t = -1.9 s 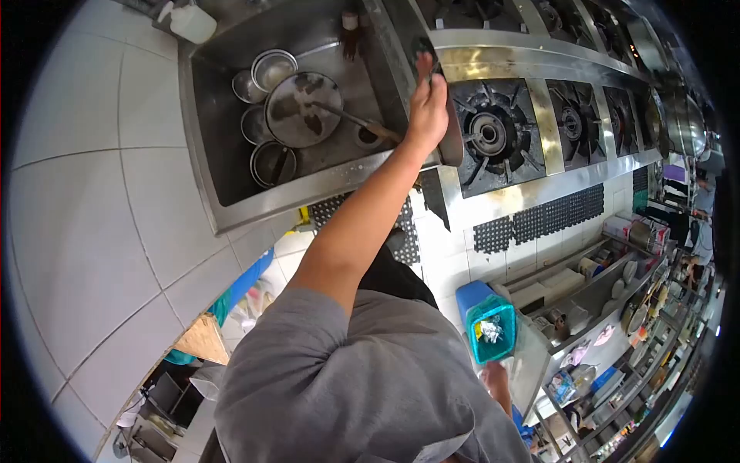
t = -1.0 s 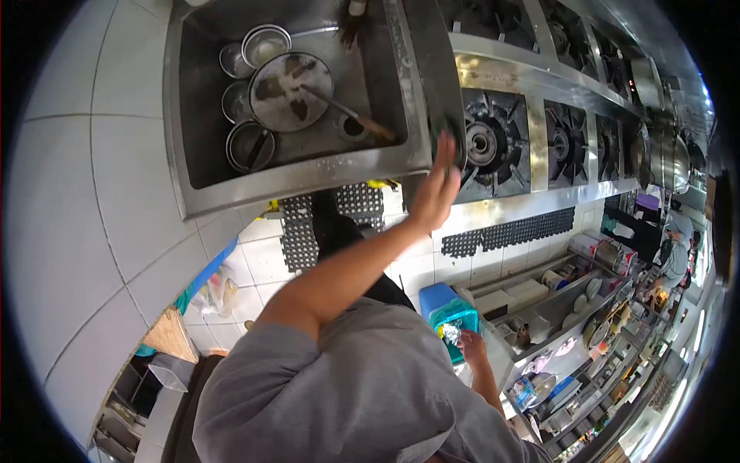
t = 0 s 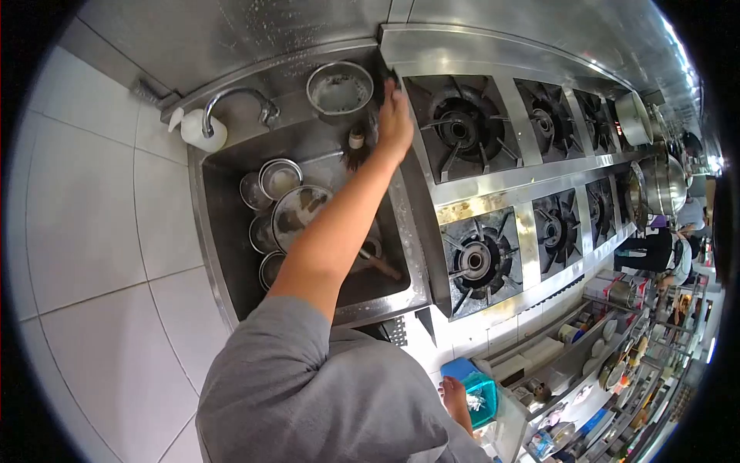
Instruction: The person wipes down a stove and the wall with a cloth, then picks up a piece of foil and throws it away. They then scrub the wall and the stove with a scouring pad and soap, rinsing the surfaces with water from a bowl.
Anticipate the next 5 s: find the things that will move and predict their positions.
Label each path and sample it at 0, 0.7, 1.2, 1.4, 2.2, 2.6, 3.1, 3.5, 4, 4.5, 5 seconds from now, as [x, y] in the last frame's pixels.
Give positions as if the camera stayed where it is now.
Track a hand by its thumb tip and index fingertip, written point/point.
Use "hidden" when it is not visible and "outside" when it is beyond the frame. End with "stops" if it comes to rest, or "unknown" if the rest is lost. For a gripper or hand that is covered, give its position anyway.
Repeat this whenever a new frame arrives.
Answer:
dark green scouring pad: [393, 80] [444, 274] [306, 321] [275, 323] [341, 80] [237, 218] [176, 229] [156, 213] [131, 190] [190, 261] [160, 338]
left hand: [400, 113]/[398, 106] [438, 295]/[442, 284] [273, 314]/[291, 304] [244, 306]/[250, 294] [248, 435]/[250, 434] outside outside outside outside outside outside
right hand: [445, 381]/[442, 379] [437, 369]/[434, 358] [340, 308]/[330, 296] [277, 316]/[270, 300] [340, 85]/[343, 79] [223, 227]/[238, 209] [172, 246]/[179, 224] unknown

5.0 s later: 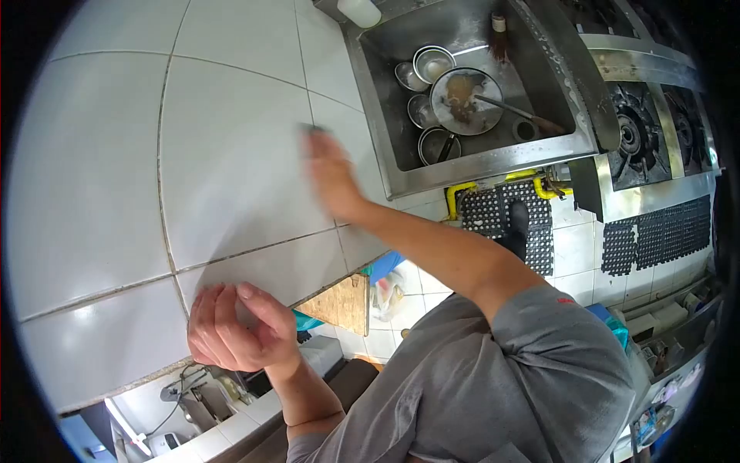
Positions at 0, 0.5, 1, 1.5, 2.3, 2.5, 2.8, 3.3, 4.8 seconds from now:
dark green scouring pad: [312, 133] [299, 177] [527, 174] [652, 312] [653, 336] [679, 320] [681, 301] hidden hidden
left hand: [235, 283]/[226, 288] [238, 292]/[234, 294] [454, 81]/[444, 78] outside outside outside unknown
right hand: [311, 170]/[309, 143] [307, 212]/[289, 184] [535, 136]/[498, 150] [662, 314]/[660, 304] [658, 341]/[657, 334] [683, 325]/[681, 318] [687, 301]/[685, 294] unknown

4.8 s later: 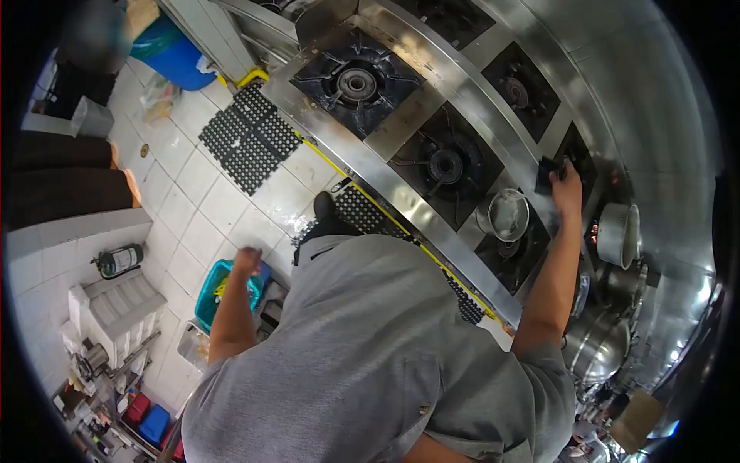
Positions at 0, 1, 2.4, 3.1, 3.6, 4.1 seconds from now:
dark green scouring pad: [549, 175] outside [514, 216] [509, 215] [439, 147] [467, 54]
left hand: [260, 248]/[259, 258] [252, 278]/[254, 281] [300, 282]/[299, 285] [295, 287]/[295, 290] [273, 267]/[274, 272] [247, 274]/[249, 279]
right hand: [552, 174]/[562, 163] outside [518, 215]/[523, 204] [505, 223]/[513, 208] [440, 141]/[450, 125] [464, 54]/[479, 44]

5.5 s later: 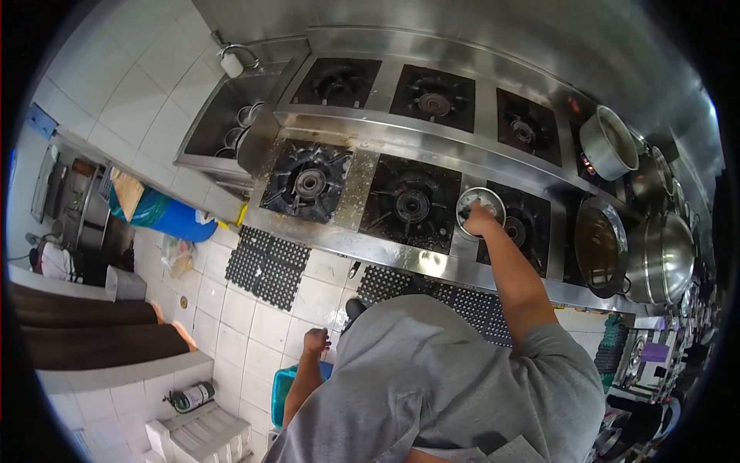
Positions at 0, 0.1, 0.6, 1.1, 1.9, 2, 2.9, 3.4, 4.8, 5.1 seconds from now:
dark green scouring pad: [468, 212] [470, 209] [480, 205] [410, 128] [375, 117] [383, 119] [350, 112] [365, 114] stops
left hand: [326, 328]/[328, 333] [330, 329]/[332, 333] [339, 353]/[339, 357] [310, 304]/[313, 309] [282, 292]/[286, 296] [282, 282]/[286, 286] [277, 290]/[280, 295] [280, 304]/[280, 308] [274, 294]/[277, 299] [275, 298]/[277, 303]
right hand: [469, 222]/[480, 199] [466, 222]/[477, 200] [485, 205]/[481, 193] [411, 128]/[414, 117] [376, 132]/[369, 115] [384, 134]/[379, 117] [354, 126]/[345, 110] [371, 128]/[357, 113] [367, 115]/[367, 107] [366, 116]/[365, 110]

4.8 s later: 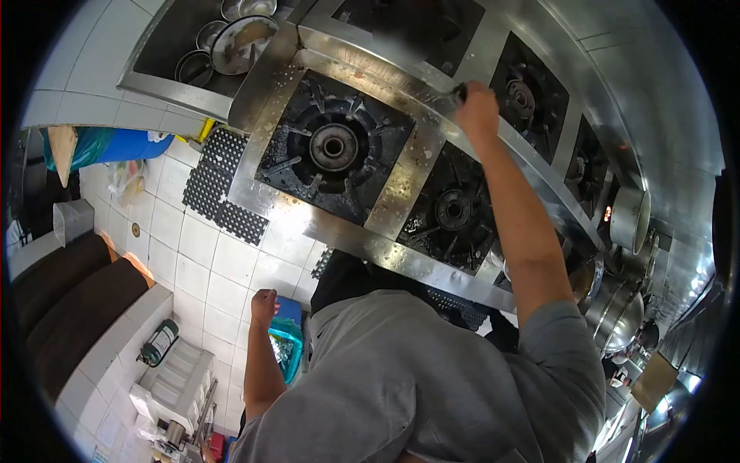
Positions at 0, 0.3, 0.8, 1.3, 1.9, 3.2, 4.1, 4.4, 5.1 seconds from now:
dark green scouring pad: [461, 93] [458, 93] [462, 94] [470, 103] [461, 97] [449, 86] [454, 96] [443, 85] [449, 87]
left hand: [274, 289]/[275, 292] [274, 291]/[275, 294] [273, 288]/[274, 290] [273, 279]/[275, 281] [277, 274]/[278, 277] [286, 272]/[288, 275] [279, 282]/[282, 285] [280, 281]/[282, 284] [277, 277]/[279, 280]
right hand: [465, 100]/[469, 87] [464, 101]/[464, 91] [463, 97]/[468, 90] [459, 102]/[467, 96] [458, 99]/[467, 95] [448, 88]/[457, 84] [450, 95]/[457, 94] [443, 86]/[453, 86] [445, 86]/[454, 86]

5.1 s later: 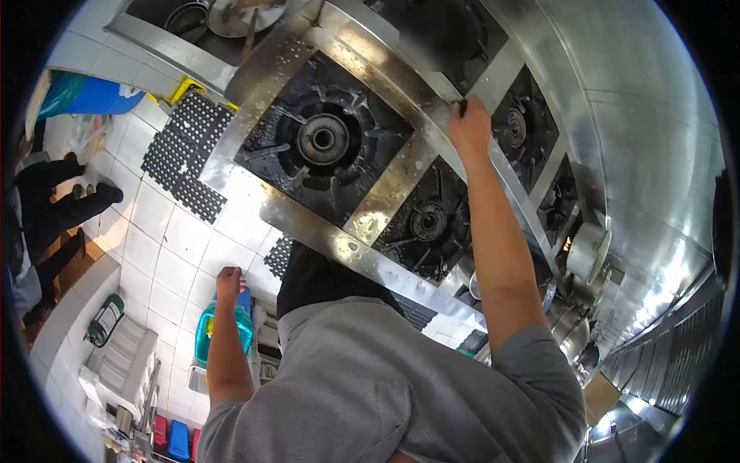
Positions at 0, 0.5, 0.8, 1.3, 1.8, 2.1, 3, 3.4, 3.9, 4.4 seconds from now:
dark green scouring pad: [462, 108] [420, 69] [504, 163] [496, 148] [462, 103] [486, 137] [503, 167] [345, 3] [415, 72] [459, 127]
left hand: [240, 268]/[241, 270] [242, 272]/[243, 276] [262, 249]/[257, 265] [236, 214]/[234, 230] [215, 272]/[213, 282] [211, 262]/[212, 268] [213, 272]/[215, 276] [214, 301]/[216, 305] [233, 305]/[234, 308] [230, 314]/[235, 319]
right hand: [459, 106]/[468, 108] [423, 79]/[431, 69] [499, 158]/[504, 160] [490, 151]/[496, 146] [464, 112]/[473, 109] [481, 139]/[488, 132] [502, 160]/[509, 159] [351, 14]/[349, 7] [417, 80]/[420, 64] [450, 139]/[460, 118]

